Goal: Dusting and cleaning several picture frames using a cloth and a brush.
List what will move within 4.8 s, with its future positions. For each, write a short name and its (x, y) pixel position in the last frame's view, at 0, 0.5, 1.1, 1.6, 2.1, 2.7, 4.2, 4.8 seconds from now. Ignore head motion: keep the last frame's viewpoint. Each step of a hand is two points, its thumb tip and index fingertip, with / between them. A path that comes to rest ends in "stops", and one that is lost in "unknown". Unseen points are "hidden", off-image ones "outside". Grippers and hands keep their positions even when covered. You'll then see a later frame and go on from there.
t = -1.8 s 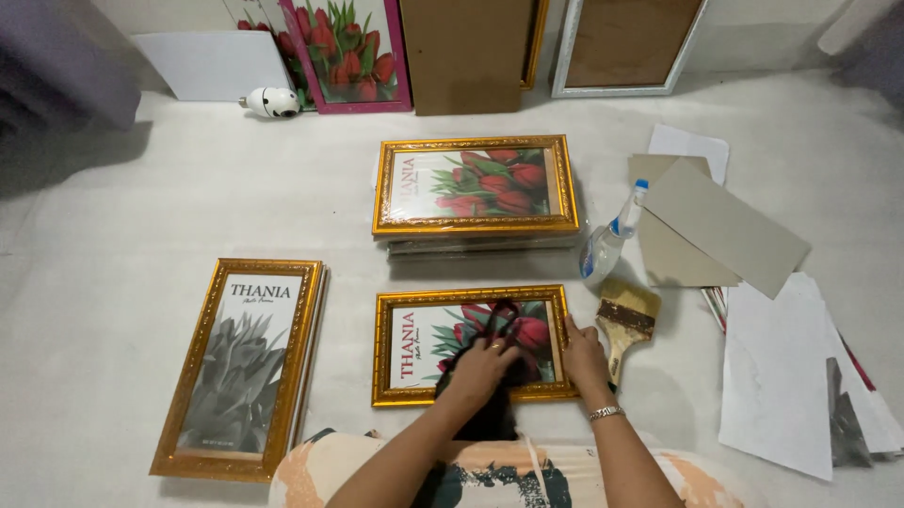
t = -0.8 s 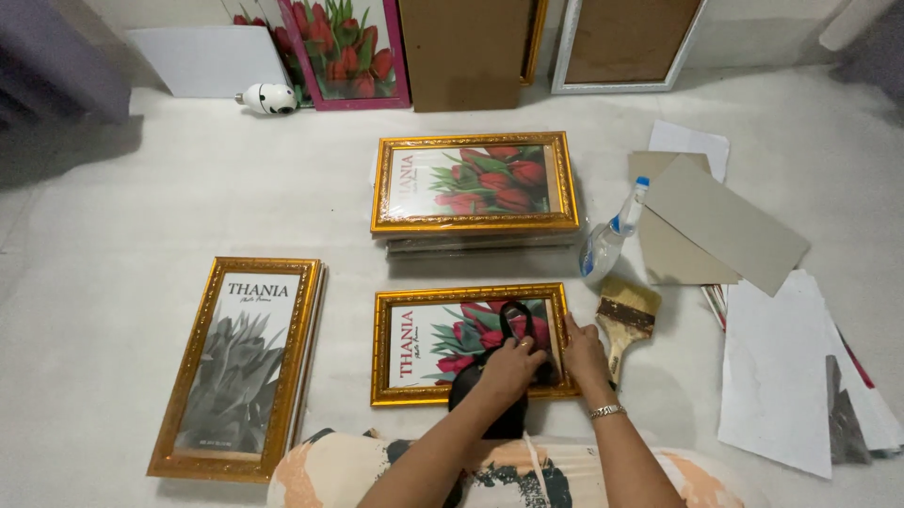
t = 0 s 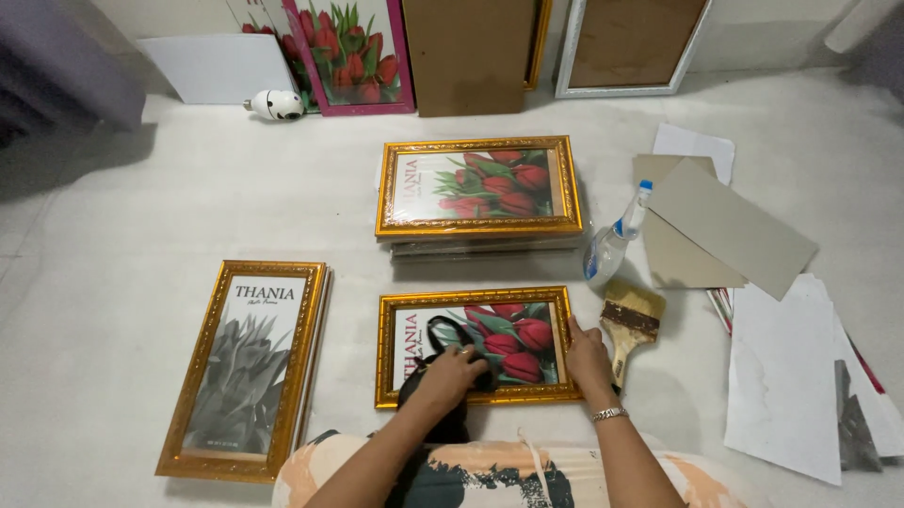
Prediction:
black cloth: (441, 381) (504, 379) (398, 389) (456, 378) (482, 376) (395, 377) (410, 363) (523, 359)
left hand: (469, 379)/(484, 366) (538, 375)/(552, 362) (398, 378)/(411, 373) (498, 378)/(511, 365) (518, 372)/(526, 356) (411, 360)/(409, 336) (423, 330)/(404, 310) (558, 335)/(550, 307)

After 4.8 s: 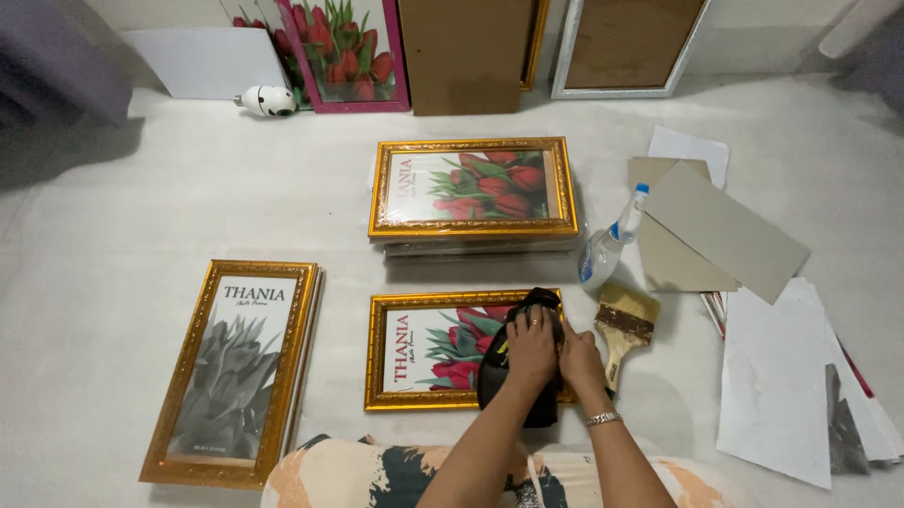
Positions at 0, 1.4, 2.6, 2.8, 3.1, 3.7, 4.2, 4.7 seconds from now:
black cloth: (517, 360) (475, 383) (453, 385) (403, 389) (397, 385) (405, 386) (431, 354) (459, 352)
left hand: (552, 336)/(544, 308) (498, 368)/(512, 362) (470, 375)/(485, 371) (400, 379)/(418, 374) (395, 359)/(404, 350) (422, 381)/(434, 369) (450, 333)/(462, 317) (478, 336)/(490, 319)

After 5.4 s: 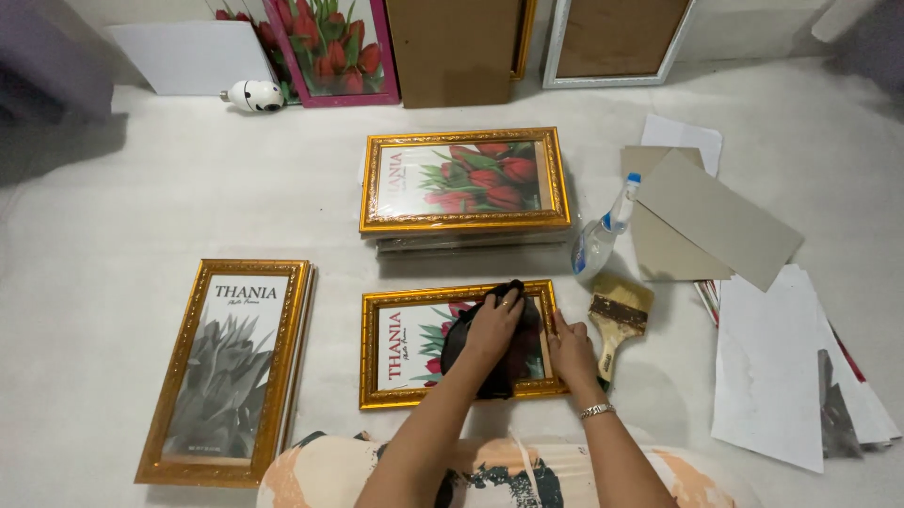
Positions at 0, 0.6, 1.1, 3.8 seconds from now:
gold picture frame with red tulip print and wooden back: (460, 343) (462, 345) (462, 344) (383, 463)
black cloth: (487, 341) (505, 347) (502, 392) (622, 394)
left hand: (505, 318)/(519, 303) (525, 324)/(535, 307) (523, 384)/(535, 367) outside

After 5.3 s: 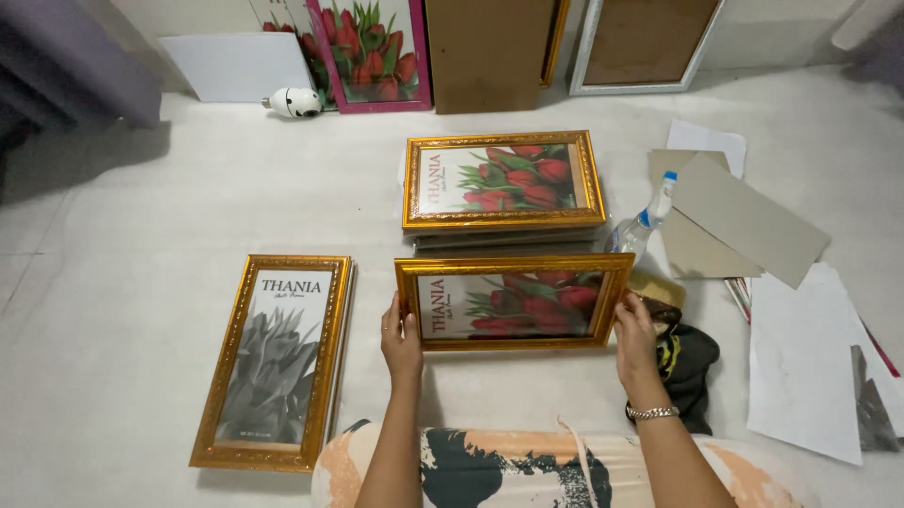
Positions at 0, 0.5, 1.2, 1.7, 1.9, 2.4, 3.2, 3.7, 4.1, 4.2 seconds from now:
gold picture frame with red tulip print and wooden back: (511, 302) (513, 314) (515, 321) (508, 325) stops
left hand: (410, 318)/(396, 292) (389, 321)/(394, 313) (418, 350)/(412, 328) (420, 334)/(418, 342) (418, 332)/(420, 339) (418, 328)/(421, 335) (393, 317)/(411, 333) (416, 330)/(426, 337) (427, 346)/(420, 342) (424, 345)/(418, 340)
right hand: (618, 302)/(629, 292) (642, 301)/(634, 297) (613, 339)/(619, 322) (593, 339)/(605, 325) (568, 336)/(584, 310) (550, 346)/(568, 316) (421, 350)/(414, 338) (420, 345)/(412, 332) (429, 345)/(422, 332) (439, 340)/(434, 326)

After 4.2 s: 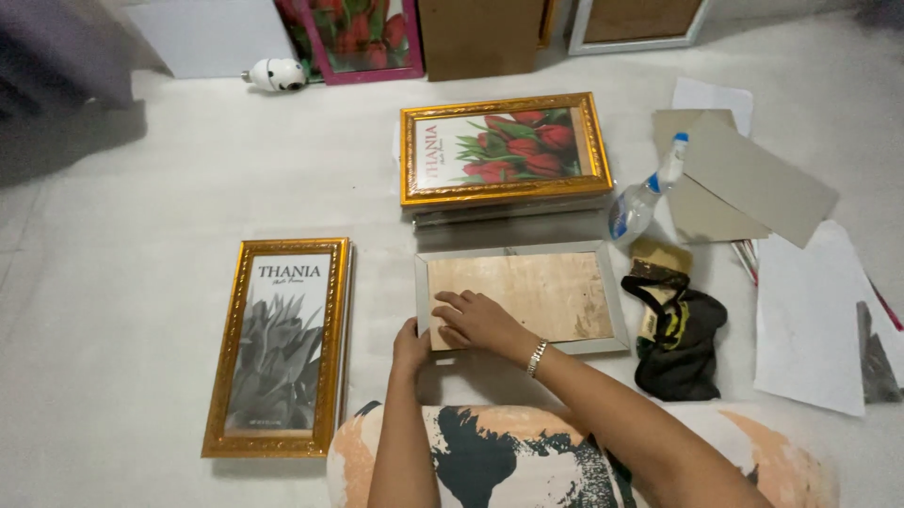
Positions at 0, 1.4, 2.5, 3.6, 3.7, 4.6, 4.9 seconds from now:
wide wooden paintbrush: (660, 267) (698, 293) (618, 317) (628, 270) (628, 260) (429, 333) (523, 340)
left hand: (432, 327)/(424, 322) (433, 327)/(416, 315) (437, 333)/(423, 322) (476, 372)/(426, 309) (476, 370)/(427, 310) (356, 314)/(395, 314) (364, 308)/(401, 308)
right hand: (448, 323)/(443, 309) (725, 287)/(714, 284) (609, 303)/(612, 298) (614, 262)/(626, 260) (616, 261)/(627, 256) (436, 349)/(431, 339) (529, 351)/(519, 339)

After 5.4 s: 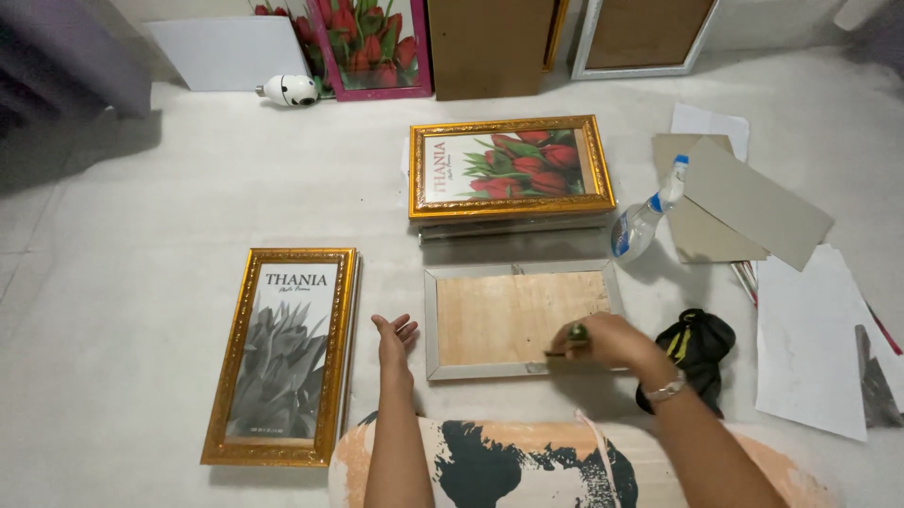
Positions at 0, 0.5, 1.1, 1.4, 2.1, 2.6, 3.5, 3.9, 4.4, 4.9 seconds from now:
wide wooden paintbrush: (568, 344) (462, 350) (463, 326) (437, 282) (584, 278) (450, 293) (523, 276) (481, 292) (623, 284) (615, 237)
left hand: (368, 316)/(406, 315) (362, 317)/(405, 312) (363, 316)/(405, 310) (362, 317)/(404, 311) (367, 316)/(407, 313) (370, 317)/(409, 315) (382, 312)/(416, 315) (386, 311)/(412, 316) (430, 313)/(396, 310) (435, 310)/(395, 308)
right hand: (566, 359)/(560, 346) (455, 337)/(457, 329) (452, 315)/(461, 312) (446, 295)/(439, 281) (592, 289)/(586, 276) (469, 312)/(452, 295) (536, 297)/(519, 276) (484, 305)/(478, 291) (618, 291)/(614, 282) (607, 254)/(606, 241)

